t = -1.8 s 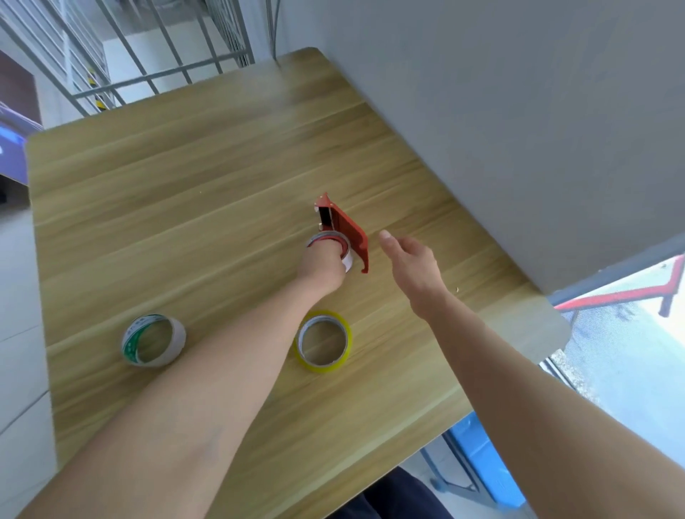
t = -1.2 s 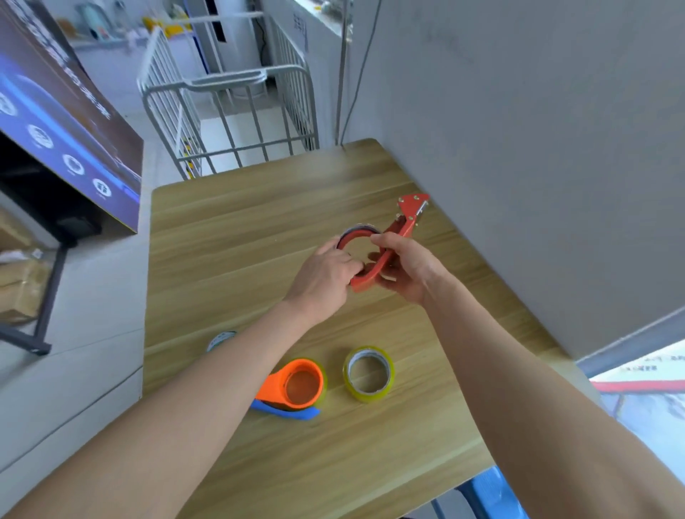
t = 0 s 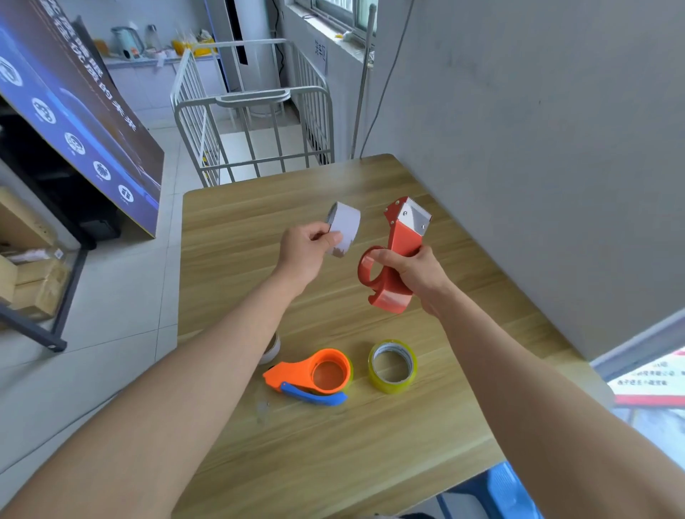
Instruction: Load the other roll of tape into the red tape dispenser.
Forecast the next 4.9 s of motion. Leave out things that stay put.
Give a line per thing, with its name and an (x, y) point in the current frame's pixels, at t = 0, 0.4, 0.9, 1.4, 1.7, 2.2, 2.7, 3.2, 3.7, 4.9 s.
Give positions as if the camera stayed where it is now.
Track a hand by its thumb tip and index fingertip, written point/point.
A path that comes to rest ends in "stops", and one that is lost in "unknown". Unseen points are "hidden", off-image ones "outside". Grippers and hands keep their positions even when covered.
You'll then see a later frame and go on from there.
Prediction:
red tape dispenser: (396, 257) (409, 275) (426, 290) (430, 295) (442, 298) (457, 296) (426, 265) (403, 261) (393, 261) (359, 286)
empty white tape core: (342, 228) (340, 270) (352, 298) (344, 303) (342, 313) stops
yellowish clear tape roll: (393, 366) (393, 366) (393, 366) (393, 366) (399, 366) (395, 311) (394, 277) (368, 266) (361, 277) (346, 260)
left hand: (338, 234)/(340, 239) (341, 287)/(340, 286) (344, 309)/(343, 312) (350, 314)/(354, 316) (414, 380)/(391, 371) (394, 316)/(398, 311) (398, 263)/(399, 270) (375, 258)/(347, 255) (345, 281)/(349, 263) (351, 258)/(356, 268)
right hand: (372, 255)/(384, 258) (384, 274)/(397, 273) (405, 285)/(421, 285) (411, 291)/(422, 294) (421, 295)/(437, 298) (434, 295)/(449, 298) (397, 269)/(424, 255) (375, 278)/(397, 252) (372, 283)/(365, 267) (355, 324)/(343, 296)

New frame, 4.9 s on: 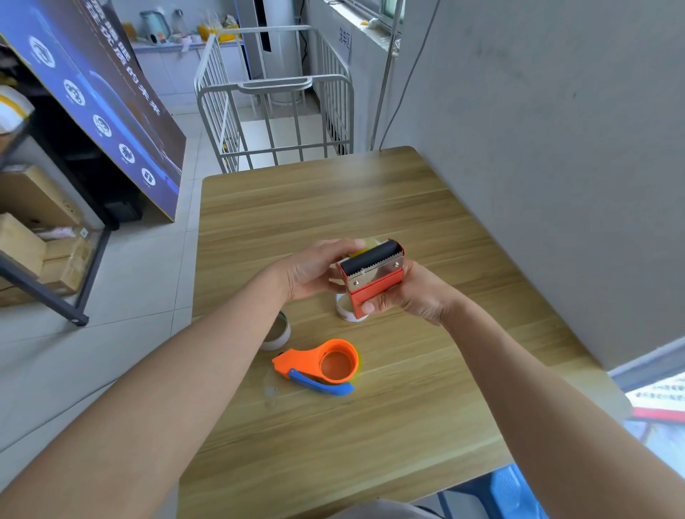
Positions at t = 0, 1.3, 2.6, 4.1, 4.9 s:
red tape dispenser: (374, 277) (360, 278) (392, 261) (387, 248) (393, 250)
yellowish clear tape roll: (362, 250) (356, 255) (340, 261) (341, 255) (340, 253)
left hand: (366, 248)/(371, 259) (362, 251)/(360, 259) (354, 265)/(343, 240) (345, 235)/(332, 244) (350, 239)/(349, 236)
right hand: (367, 316)/(356, 287) (356, 309)/(355, 269) (384, 259)/(370, 246) (382, 242)/(358, 232) (409, 228)/(364, 243)

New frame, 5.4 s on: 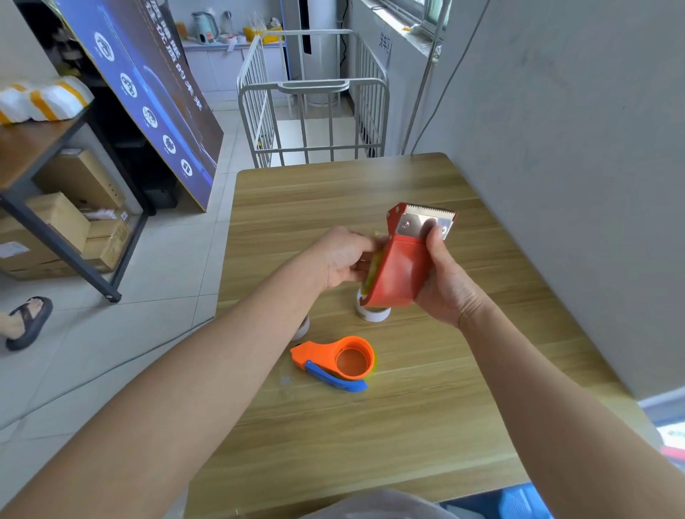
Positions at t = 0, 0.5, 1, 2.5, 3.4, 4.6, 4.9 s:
red tape dispenser: (405, 259) (405, 254) (396, 263) (376, 283) (372, 303) (416, 315) (432, 318)
yellowish clear tape roll: (374, 272) (369, 266) (364, 260) hidden hidden hidden (445, 353)
left hand: (388, 244)/(388, 249) (394, 237)/(383, 263) (382, 233)/(380, 230) (356, 246)/(356, 246) (350, 241)/(352, 244) (390, 259)/(392, 262) (414, 308)/(427, 302)
right hand: (431, 222)/(379, 235) (417, 231)/(375, 240) (381, 288)/(364, 270) (370, 312)/(354, 284) (370, 318)/(356, 305) (395, 307)/(406, 318) (430, 315)/(422, 312)

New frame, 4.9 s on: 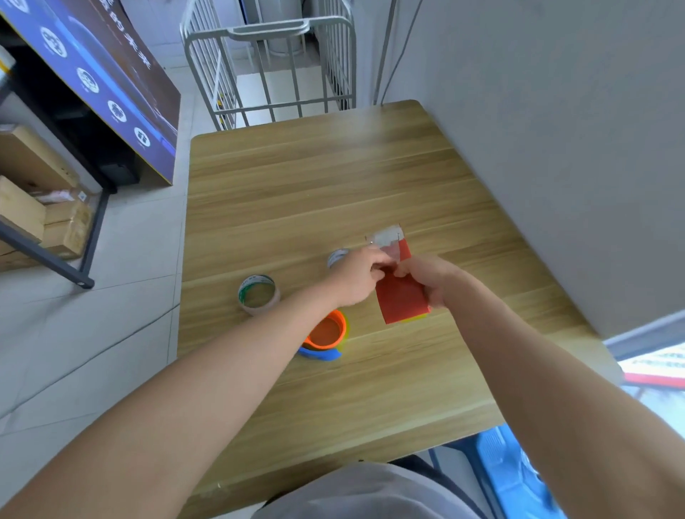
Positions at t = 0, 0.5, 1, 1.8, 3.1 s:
red tape dispenser: (398, 282) (417, 299) (415, 298) (415, 297) (423, 311)
yellowish clear tape roll: (412, 318) (429, 318) (442, 318) stops
left hand: (381, 274)/(395, 266) (399, 302)/(397, 291) (384, 321)/(389, 311) (385, 325)/(362, 311) (394, 293)/(390, 282)
right hand: (397, 279)/(390, 277) (412, 303)/(415, 306) (411, 325)/(419, 303) (412, 326)/(417, 305) (463, 265)/(457, 275)

